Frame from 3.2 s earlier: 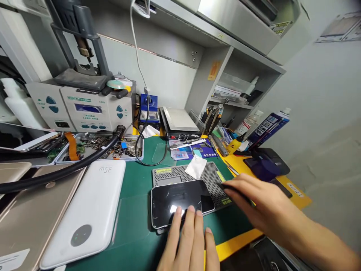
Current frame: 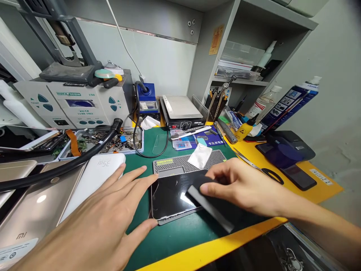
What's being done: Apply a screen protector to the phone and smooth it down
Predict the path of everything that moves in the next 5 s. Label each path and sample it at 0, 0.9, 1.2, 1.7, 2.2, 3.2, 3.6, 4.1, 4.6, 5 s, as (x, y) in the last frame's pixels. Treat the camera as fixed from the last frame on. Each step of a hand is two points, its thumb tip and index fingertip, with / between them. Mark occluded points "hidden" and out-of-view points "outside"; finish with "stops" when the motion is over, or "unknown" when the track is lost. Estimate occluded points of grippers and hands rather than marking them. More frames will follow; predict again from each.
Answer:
black-screen smartphone: (182, 194) (182, 194) (182, 194) (182, 194) (192, 189) (195, 182) (193, 181) (196, 182) (190, 179) (190, 179)
black squeegee card with gray felt edge: (215, 201) (205, 199) (176, 213) (175, 214) (216, 185) (224, 183) (232, 182) (250, 162) hidden hidden
left hand: (152, 218)/(158, 179) (149, 214)/(156, 178) (145, 217)/(153, 177) (148, 214)/(157, 181) (150, 220)/(162, 178) (165, 214)/(182, 202) (166, 206)/(177, 195) (164, 198)/(172, 187) (166, 195)/(173, 183) (165, 194)/(173, 183)
right hand: (200, 192)/(223, 196) (190, 186)/(210, 195) (167, 198)/(183, 209) (161, 200)/(176, 211) (200, 177)/(206, 177) (207, 170)/(209, 172) (217, 168)/(218, 171) (247, 168)/(230, 155) (184, 194)/(177, 193) (184, 192)/(181, 195)

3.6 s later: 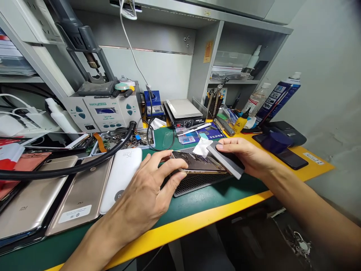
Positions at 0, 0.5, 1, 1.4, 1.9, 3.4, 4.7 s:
black-screen smartphone: (199, 163) (201, 161) (196, 160) (196, 159) (196, 160) (195, 176) (196, 173)
black squeegee card with gray felt edge: (228, 158) (238, 140) hidden hidden hidden (198, 178) (182, 175)
left hand: (180, 175)/(187, 167) (179, 170)/(184, 162) (179, 168)/(184, 160) (179, 168)/(184, 160) (180, 169)/(179, 159) (178, 193)/(173, 164) (175, 193)/(173, 163)
right hand: (216, 148)/(218, 153) (237, 145)/(224, 137) (193, 167)/(188, 166) (192, 165)/(190, 167) (195, 166)/(194, 167) (196, 179)/(182, 168) (188, 178)/(162, 173)

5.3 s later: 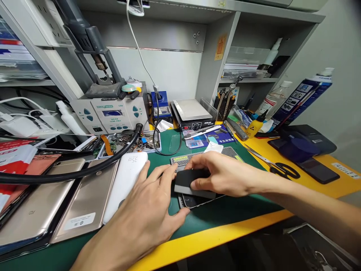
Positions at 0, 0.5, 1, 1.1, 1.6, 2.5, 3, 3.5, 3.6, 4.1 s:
black squeegee card with gray felt edge: (195, 183) (210, 182) (204, 203) (202, 200) (202, 192) (200, 185) (198, 185) (196, 181) (194, 180) (194, 177)
left hand: (182, 204)/(180, 171) (184, 207)/(182, 171) (185, 205)/(184, 171) (184, 203)/(183, 172) (174, 196)/(180, 171) (178, 194)/(183, 166) (175, 195)/(182, 167) (177, 196)/(183, 170) (179, 197)/(184, 170) (186, 201)/(184, 171)
right hand: (197, 189)/(188, 184) (212, 189)/(204, 184) (217, 205)/(196, 202) (219, 204)/(196, 201) (211, 214)/(189, 207) (210, 205)/(190, 201) (202, 199)/(192, 203) (205, 204)/(187, 204) (204, 199)/(188, 199) (205, 198)/(190, 197)

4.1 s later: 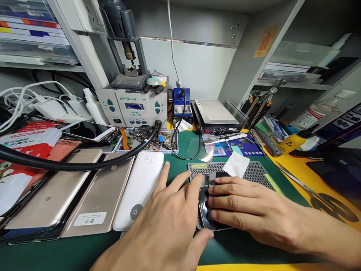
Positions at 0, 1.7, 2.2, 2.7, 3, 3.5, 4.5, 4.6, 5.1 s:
black squeegee card with gray felt edge: (221, 196) (218, 197) (219, 196) (220, 195) (215, 197) (216, 198) (223, 201) (222, 201) (223, 209)
left hand: (206, 223)/(207, 185) (207, 225)/(206, 183) (216, 240)/(206, 189) (209, 230)/(205, 185) (204, 224)/(205, 190) (203, 222)/(205, 185) (203, 224)/(203, 182) (204, 220)/(203, 180) (198, 219)/(201, 183)

